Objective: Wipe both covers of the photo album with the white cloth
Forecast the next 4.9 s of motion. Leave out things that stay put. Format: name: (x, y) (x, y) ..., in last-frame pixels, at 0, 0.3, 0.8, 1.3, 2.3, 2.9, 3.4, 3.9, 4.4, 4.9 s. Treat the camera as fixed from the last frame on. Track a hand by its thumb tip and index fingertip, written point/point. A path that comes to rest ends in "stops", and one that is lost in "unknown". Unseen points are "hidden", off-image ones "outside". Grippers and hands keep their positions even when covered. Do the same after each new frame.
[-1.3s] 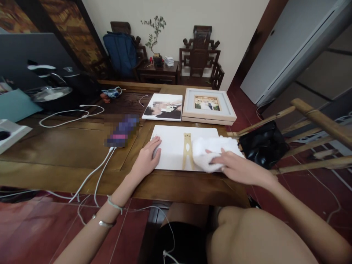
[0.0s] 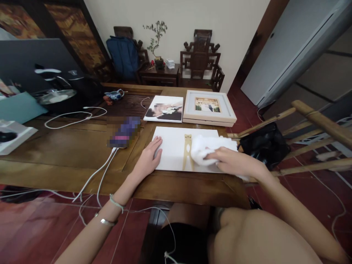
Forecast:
white cloth: (213, 150) (207, 133) (213, 164) (197, 134) (188, 151) (185, 130) (179, 169) (184, 131) (177, 157) (167, 128)
left hand: (162, 150)/(164, 140) (162, 150)/(164, 141) (162, 150)/(165, 140) (162, 150)/(164, 140) (162, 150)/(164, 140) (162, 149)/(164, 140) (160, 148)/(164, 140) (153, 142)/(158, 136) (155, 143)/(159, 138) (162, 150)/(163, 141)
right hand: (221, 162)/(205, 162) (206, 148)/(192, 142) (229, 178)/(209, 180) (194, 149)/(180, 144) (187, 168)/(173, 167) (180, 142)/(170, 137) (180, 192)/(175, 196) (175, 143)/(169, 139) (182, 174)/(176, 179) (164, 137)/(155, 138)

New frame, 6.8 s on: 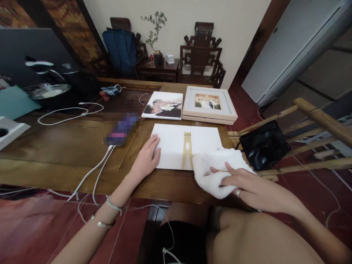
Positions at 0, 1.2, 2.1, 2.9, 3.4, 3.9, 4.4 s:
white cloth: (221, 170) (214, 157) (220, 163) (199, 140) (191, 139) (186, 151) (183, 135)
right hand: (237, 191)/(218, 191) (227, 172)/(211, 169) (231, 182)/(214, 182) (195, 161)/(180, 156) (189, 154)/(173, 152) (181, 172)/(170, 167) (181, 149)/(170, 147)

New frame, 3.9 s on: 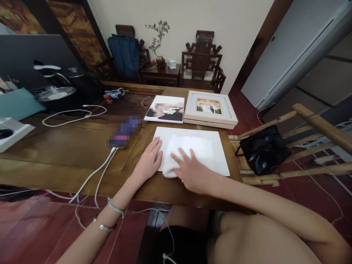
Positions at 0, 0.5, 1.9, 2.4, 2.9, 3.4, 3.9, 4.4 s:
white cloth: (188, 155) (185, 139) (167, 164) (178, 128) (197, 131) (219, 163) (212, 134) (217, 159)
left hand: (162, 152)/(163, 141) (162, 152)/(163, 141) (139, 138)/(151, 133) (163, 150)/(164, 142) stops
right hand: (182, 175)/(172, 170) (182, 153)/(171, 150) (163, 189)/(158, 188) (171, 136)/(164, 136) (192, 132)/(182, 134) (228, 184)/(212, 185) (208, 144)/(201, 140) (225, 176)/(212, 174)

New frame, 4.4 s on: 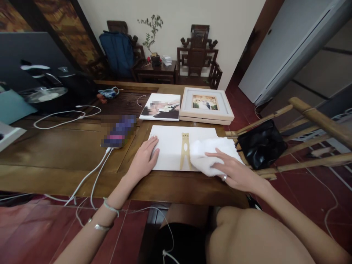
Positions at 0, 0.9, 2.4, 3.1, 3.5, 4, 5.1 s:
white cloth: (214, 155) (217, 169) (191, 128) (185, 132) (181, 156) (183, 128) (163, 126)
right hand: (222, 172)/(209, 171) (227, 186)/(211, 187) (185, 134)/(177, 131) (181, 143)/(171, 140) (180, 175)/(170, 174) (177, 140)/(167, 136) (154, 133)/(151, 136)

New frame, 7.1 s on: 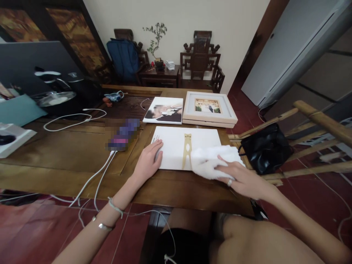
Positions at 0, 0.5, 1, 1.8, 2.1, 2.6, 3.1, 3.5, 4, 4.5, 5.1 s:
white cloth: (216, 161) (210, 142) (210, 143) (199, 150) (195, 130) (190, 162) (187, 141) (182, 161) (169, 144) (186, 147) (175, 130)
left hand: (162, 152)/(165, 144) (162, 152)/(165, 144) (162, 152)/(165, 144) (162, 152)/(165, 144) (161, 152)/(164, 144) (162, 152)/(165, 144) (162, 152)/(165, 144) (161, 151)/(165, 144) (144, 142)/(149, 133) (161, 150)/(165, 144) (161, 152)/(165, 143)
right hand: (218, 177)/(208, 174) (208, 155)/(199, 152) (207, 151)/(200, 148) (202, 163)/(189, 160) (188, 141)/(179, 137) (194, 176)/(182, 181) (181, 156)/(171, 150) (180, 178)/(172, 178) (164, 159)/(157, 157) (184, 158)/(180, 161) (170, 132)/(163, 135)

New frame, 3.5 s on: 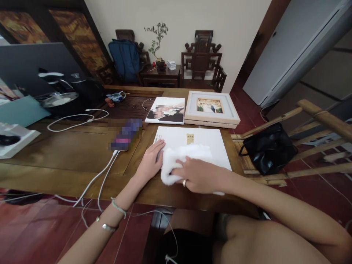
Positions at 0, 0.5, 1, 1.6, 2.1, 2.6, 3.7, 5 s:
white cloth: (185, 162) (172, 144) (190, 148) (178, 130) (218, 145) (215, 141) (214, 138) (212, 156)
left hand: (164, 152)/(168, 144) (148, 143)/(152, 133) (164, 151)/(168, 144) stops
right hand: (183, 178)/(175, 179) (167, 160)/(159, 157) (187, 159)/(183, 162) (173, 133)/(166, 135) (224, 160)/(209, 157) (221, 151)/(208, 151) (216, 147)/(204, 145) (215, 175)/(197, 173)

